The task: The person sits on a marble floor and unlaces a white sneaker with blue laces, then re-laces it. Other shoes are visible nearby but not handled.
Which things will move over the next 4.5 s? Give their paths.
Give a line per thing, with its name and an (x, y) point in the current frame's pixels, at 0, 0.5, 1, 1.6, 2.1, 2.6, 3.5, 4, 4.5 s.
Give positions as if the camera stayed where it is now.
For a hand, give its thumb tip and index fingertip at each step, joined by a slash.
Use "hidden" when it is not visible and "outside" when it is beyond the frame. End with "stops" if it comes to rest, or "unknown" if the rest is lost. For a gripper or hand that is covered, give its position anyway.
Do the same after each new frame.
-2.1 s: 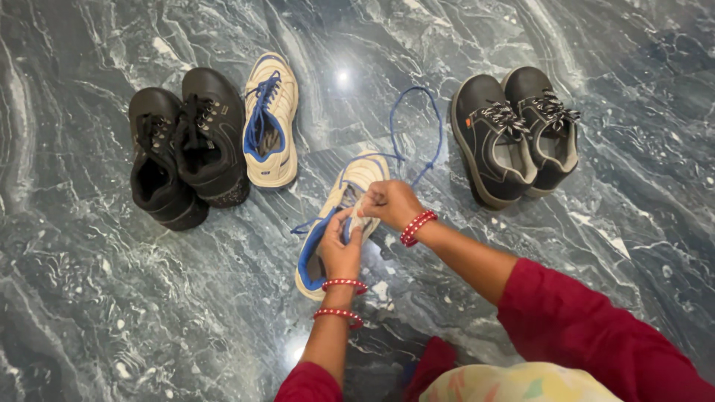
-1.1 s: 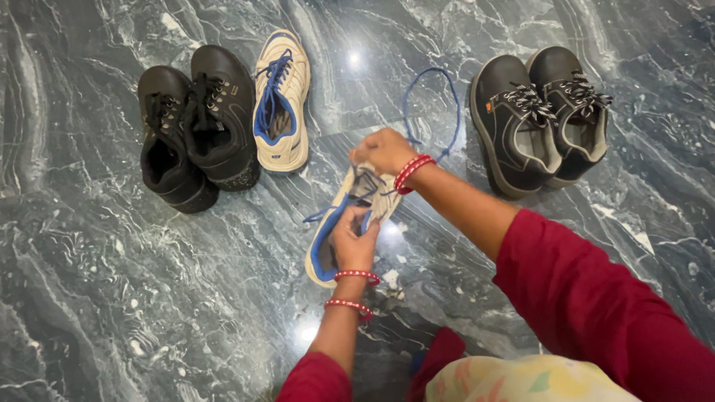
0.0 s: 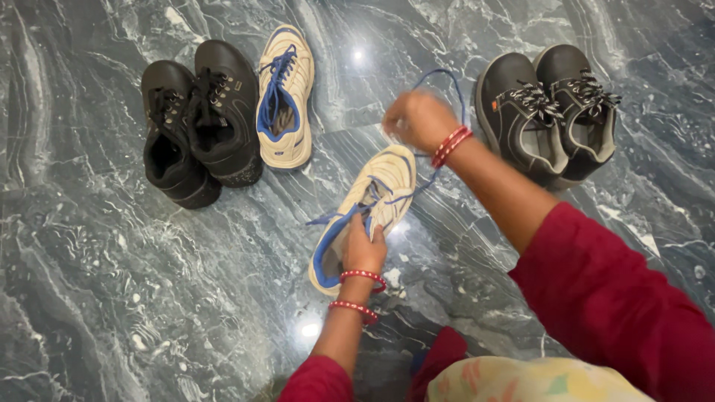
blue shoelace: (419, 156) (417, 154) (412, 156) (404, 157) (397, 159) (393, 166) (382, 174) (412, 160) (401, 167)
right hand: (394, 129)/(391, 121) (381, 175)/(385, 177) (374, 177)/(375, 172) (385, 148)/(386, 140) (377, 139)/(378, 130) (363, 170)/(365, 167) (365, 166)/(367, 164) (423, 84)/(418, 79) (384, 126)/(378, 126)

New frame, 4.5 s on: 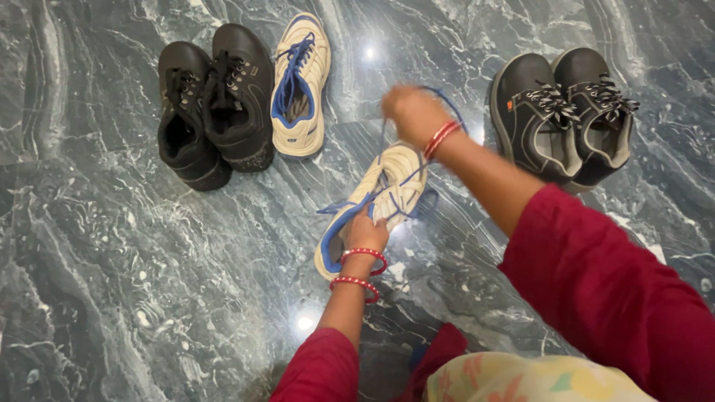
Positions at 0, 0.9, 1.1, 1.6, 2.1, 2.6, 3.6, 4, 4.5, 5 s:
blue shoelace: (413, 156) (428, 141) (431, 134) (453, 107) (442, 113) (438, 120) (450, 117) (450, 118) (450, 117) (450, 124)
left hand: (383, 220)/(367, 202) (383, 220)/(368, 203) (383, 219)/(368, 202) (385, 221)/(370, 201) (389, 217)/(372, 201) (385, 221)/(368, 205) (396, 223)/(371, 197) (394, 224)/(368, 200) (381, 222)/(370, 212) (381, 212)/(361, 184)
right hand: (399, 113)/(393, 112) (398, 99)/(398, 99) (418, 69)/(415, 72) (468, 14)/(469, 16) (407, 181)/(411, 174) (387, 186)/(391, 181) (375, 196)/(374, 205) (367, 212)/(379, 203) (357, 214)/(373, 207) (386, 261)/(380, 263)

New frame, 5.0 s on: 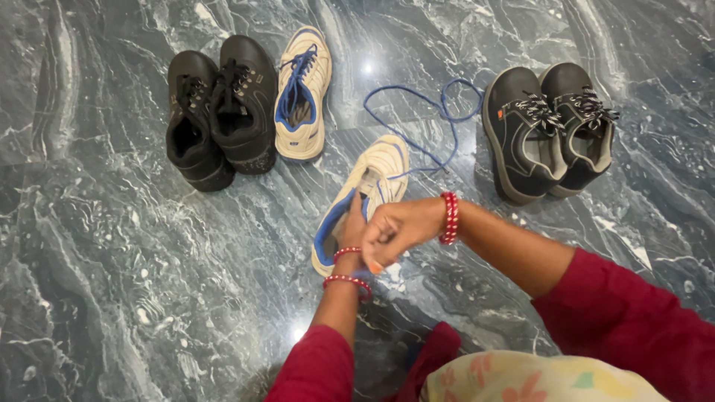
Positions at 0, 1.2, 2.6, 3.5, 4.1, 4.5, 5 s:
white sneaker with blue lining: (360, 202) (354, 210) (360, 197) (363, 240) stops
blue shoelace: (440, 128) (434, 134) (446, 115) (440, 119) (418, 172) (383, 174) (363, 189)
left hand: (377, 218)/(358, 192) (371, 214)/(363, 189) (351, 202)/(352, 207) (353, 197)/(350, 183) (321, 174)/(331, 185) (296, 156)/(306, 184) (270, 164)/(286, 169)
right hand: (382, 255)/(377, 259) (383, 178)/(382, 177) (406, 148)/(405, 151) (361, 191)/(362, 179) (344, 182)/(340, 173) (309, 175)/(294, 166) (270, 179)/(274, 175)

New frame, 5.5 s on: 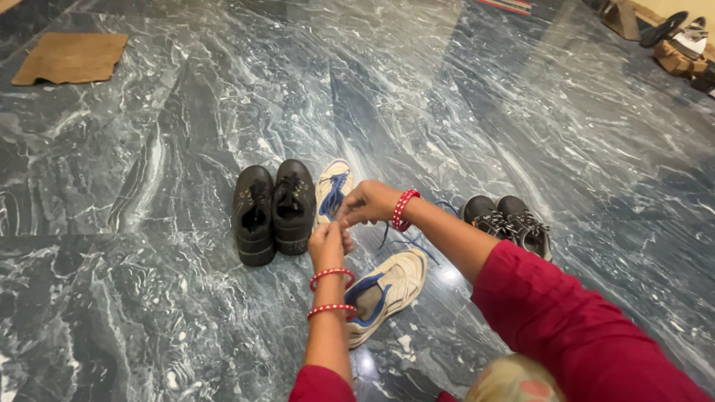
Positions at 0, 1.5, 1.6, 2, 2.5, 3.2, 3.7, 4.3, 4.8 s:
white sneaker with blue lining: (382, 294) (370, 275) (372, 273) (373, 268) (371, 269) (373, 269) (370, 273) (368, 282) (370, 281)
blue shoelace: (402, 232) (474, 194) (478, 194) (473, 206) stops
left hand: (338, 221)/(345, 226) (370, 262)/(377, 257) (370, 261)/(377, 257) (375, 258)/(379, 256) (379, 264)/(378, 257) (376, 267)/(380, 260) stops
right hand: (346, 224)/(343, 221) (523, 181)/(526, 175) (457, 216)/(449, 210) (401, 245)/(401, 241) (398, 249)/(399, 245) (396, 252)/(397, 248) (397, 246)/(398, 243) (393, 249)/(392, 246) (395, 250)/(394, 248)

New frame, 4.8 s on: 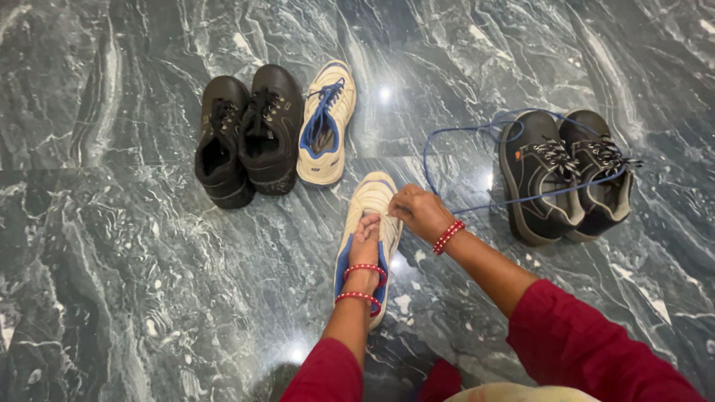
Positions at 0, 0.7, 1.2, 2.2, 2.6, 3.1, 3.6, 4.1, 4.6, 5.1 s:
white sneaker with blue lining: (368, 242) (369, 241) (369, 242) (367, 241) (367, 241) (363, 238) (360, 227) (364, 223) (363, 212) (373, 212)
blue shoelace: (503, 154) (508, 153) (506, 154) (508, 153) (510, 153) (515, 153) (523, 160) (528, 157) (493, 170) (495, 168)
left hand: (378, 227)/(379, 217) (377, 226)/(381, 219) (379, 229)/(382, 218) (380, 226)/(381, 221) (381, 226)/(381, 222) (381, 220)/(379, 226) (376, 220)/(374, 221) (370, 212)/(368, 211) (285, 169)/(279, 169) (358, 199)/(354, 197)
right hand: (395, 212)/(394, 209) (396, 213)/(396, 209) (401, 211)/(403, 207) (400, 215)/(399, 210) (397, 217)/(397, 212) (399, 231)/(388, 219) (396, 231)/(385, 209) (397, 222)/(392, 205) (403, 202)/(395, 187) (414, 199)/(413, 180)

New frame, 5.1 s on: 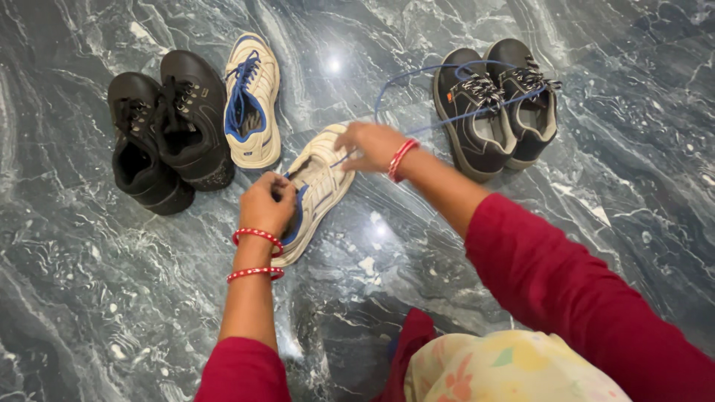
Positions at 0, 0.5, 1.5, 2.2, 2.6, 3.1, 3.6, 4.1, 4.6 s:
white sneaker with blue lining: (311, 194) (306, 209) (296, 217) (298, 222) (298, 222) (298, 222) (303, 231) stops
blue shoelace: (416, 117) (425, 126) (403, 140) (333, 158) (341, 219) (328, 227) (327, 221) (316, 213) (329, 169)
left hand: (288, 185)/(285, 185) (300, 197)/(283, 216) (238, 191)/(231, 220) (271, 188)/(284, 204) (285, 182)/(289, 205) (279, 195)/(285, 205) (247, 193)/(258, 215) (299, 193)/(300, 189) (284, 236)/(285, 245)
right hand: (344, 170)/(338, 151) (316, 212)/(326, 190) (343, 179)/(337, 157) (356, 135)/(332, 125) (308, 254)/(306, 260) (303, 223)/(294, 202) (307, 227)/(313, 203) (286, 161)/(274, 147) (404, 40)/(403, 21)

